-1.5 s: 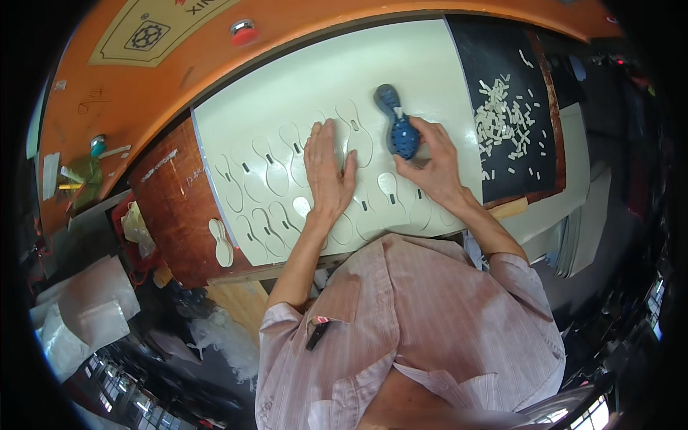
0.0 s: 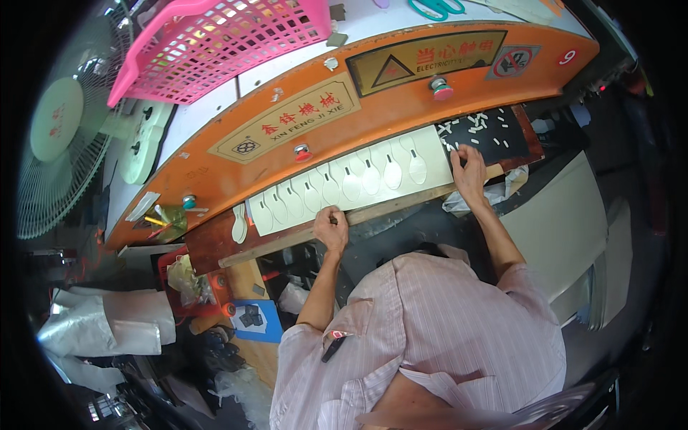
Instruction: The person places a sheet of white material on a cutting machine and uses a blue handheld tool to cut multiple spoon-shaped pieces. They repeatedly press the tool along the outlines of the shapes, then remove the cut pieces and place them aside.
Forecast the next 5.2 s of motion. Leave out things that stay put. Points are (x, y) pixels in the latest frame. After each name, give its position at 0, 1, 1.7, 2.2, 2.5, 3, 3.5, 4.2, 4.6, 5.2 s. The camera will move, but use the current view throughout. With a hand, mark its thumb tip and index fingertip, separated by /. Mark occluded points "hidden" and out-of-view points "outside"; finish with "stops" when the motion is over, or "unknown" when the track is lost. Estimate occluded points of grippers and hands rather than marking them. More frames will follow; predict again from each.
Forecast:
blue spoon-shaped cutting die: hidden (358, 133) (361, 141) (364, 142) (362, 143) (390, 119) (381, 130) hidden hidden (381, 127)
black cutting mat: (484, 138) (462, 118) (462, 118) (462, 118) (462, 118) (462, 118) (469, 124) (492, 140) (482, 137) (474, 127)
left hand: (335, 211)/(336, 210) (353, 180)/(337, 166) (367, 157)/(354, 149) (364, 156)/(355, 148) (358, 159)/(351, 147) (359, 158)/(352, 144) (350, 229)/(350, 224) (347, 218)/(348, 216) (344, 213)/(345, 212) (349, 226)/(348, 224)
right hand: (452, 151)/(457, 148) (377, 137)/(375, 120) (365, 145)/(365, 136) (425, 95)/(427, 88) (369, 164)/(367, 136) (395, 138)/(397, 115) (384, 150)/(386, 124) (450, 115)/(451, 114) (442, 169)/(447, 164) (446, 167)/(453, 158)

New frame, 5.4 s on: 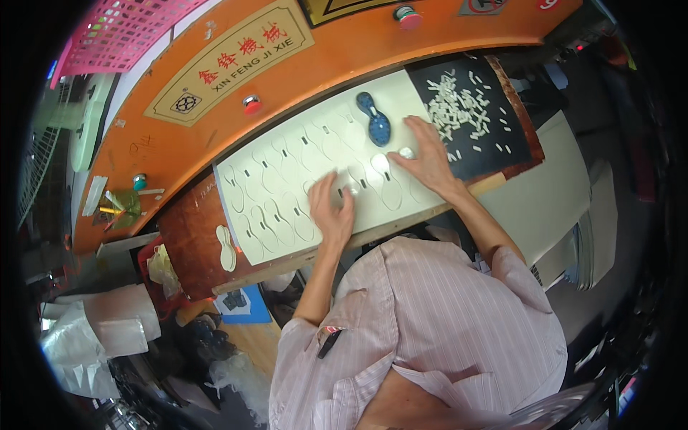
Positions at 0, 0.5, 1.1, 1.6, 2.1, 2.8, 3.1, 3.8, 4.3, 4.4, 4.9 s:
blue spoon-shaped cutting die: (374, 118) (384, 125) (404, 118) (398, 114) (414, 135) hidden hidden (392, 119) (404, 110) (422, 97) (409, 129)
black cutting mat: (469, 118) (469, 118) (469, 118) (468, 116) (487, 129) (482, 130) (479, 130) (451, 103) stops
left hand: (345, 191)/(334, 175) (376, 148)/(358, 121) (376, 147)/(356, 121) (337, 233)/(337, 225) (330, 216)/(331, 213) (322, 203)/(324, 201) (329, 208)/(328, 208) (379, 150)/(365, 121) (387, 144)/(370, 117) stops
right hand: (397, 153)/(409, 122) (393, 142)/(394, 121) (407, 143)/(412, 115) (399, 136)/(407, 110) (440, 113)/(444, 112) (438, 162)/(440, 161) (439, 163)/(439, 164) (393, 142)/(400, 111) (413, 114)/(413, 113) (424, 105)/(425, 103) (408, 138)/(412, 119)

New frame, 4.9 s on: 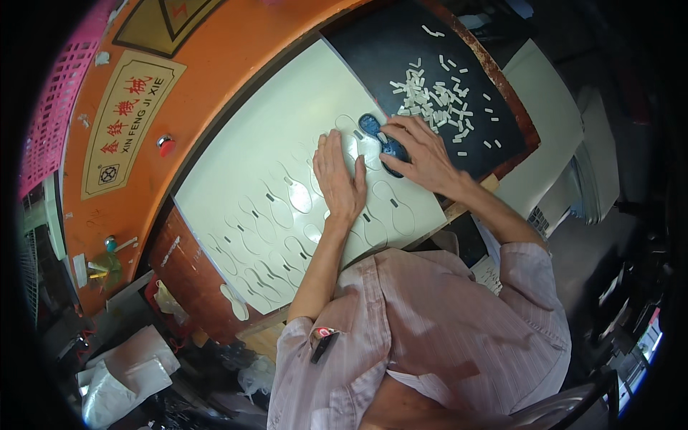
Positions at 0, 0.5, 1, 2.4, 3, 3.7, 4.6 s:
blue spoon-shaped cutting die: (384, 143) (384, 145) (434, 141) stops
left hand: (359, 160)/(336, 133) (360, 158)/(338, 132) (355, 160)/(335, 137) (314, 166)/(312, 161) (313, 159)/(308, 153) (300, 199)/(300, 195) (416, 137)/(419, 126)
right hand: (385, 158)/(386, 131) (388, 144)/(386, 133) (399, 145)/(409, 109) (348, 169)/(344, 153) (332, 170)/(327, 156) (306, 177)/(304, 176) (451, 84)/(460, 76)

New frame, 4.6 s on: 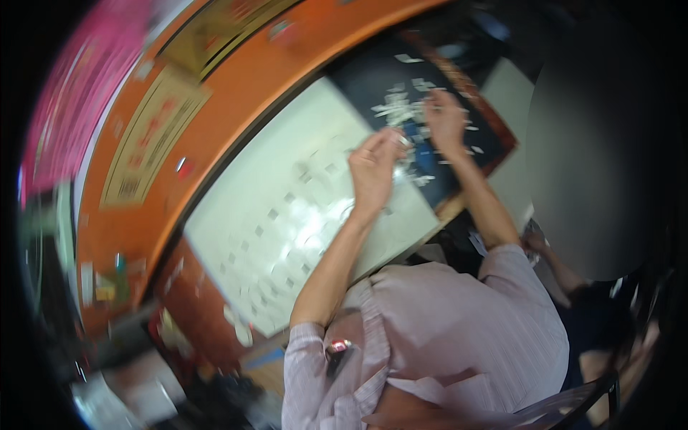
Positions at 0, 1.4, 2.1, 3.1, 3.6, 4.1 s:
white spoon-shaped cut pieces: hidden hidden (384, 213) (357, 230) (358, 224) (342, 245)
left hand: (395, 137)/(398, 130) (384, 203)/(389, 177) (388, 223)/(391, 185) (366, 247)/(368, 210) (361, 225)/(363, 202) (352, 252)/(350, 224)
right hand: (425, 100)/(432, 92) (393, 197)/(393, 188) (396, 204)/(388, 200) (372, 223)/(364, 216) (373, 219)/(361, 213) (356, 238)/(346, 232)

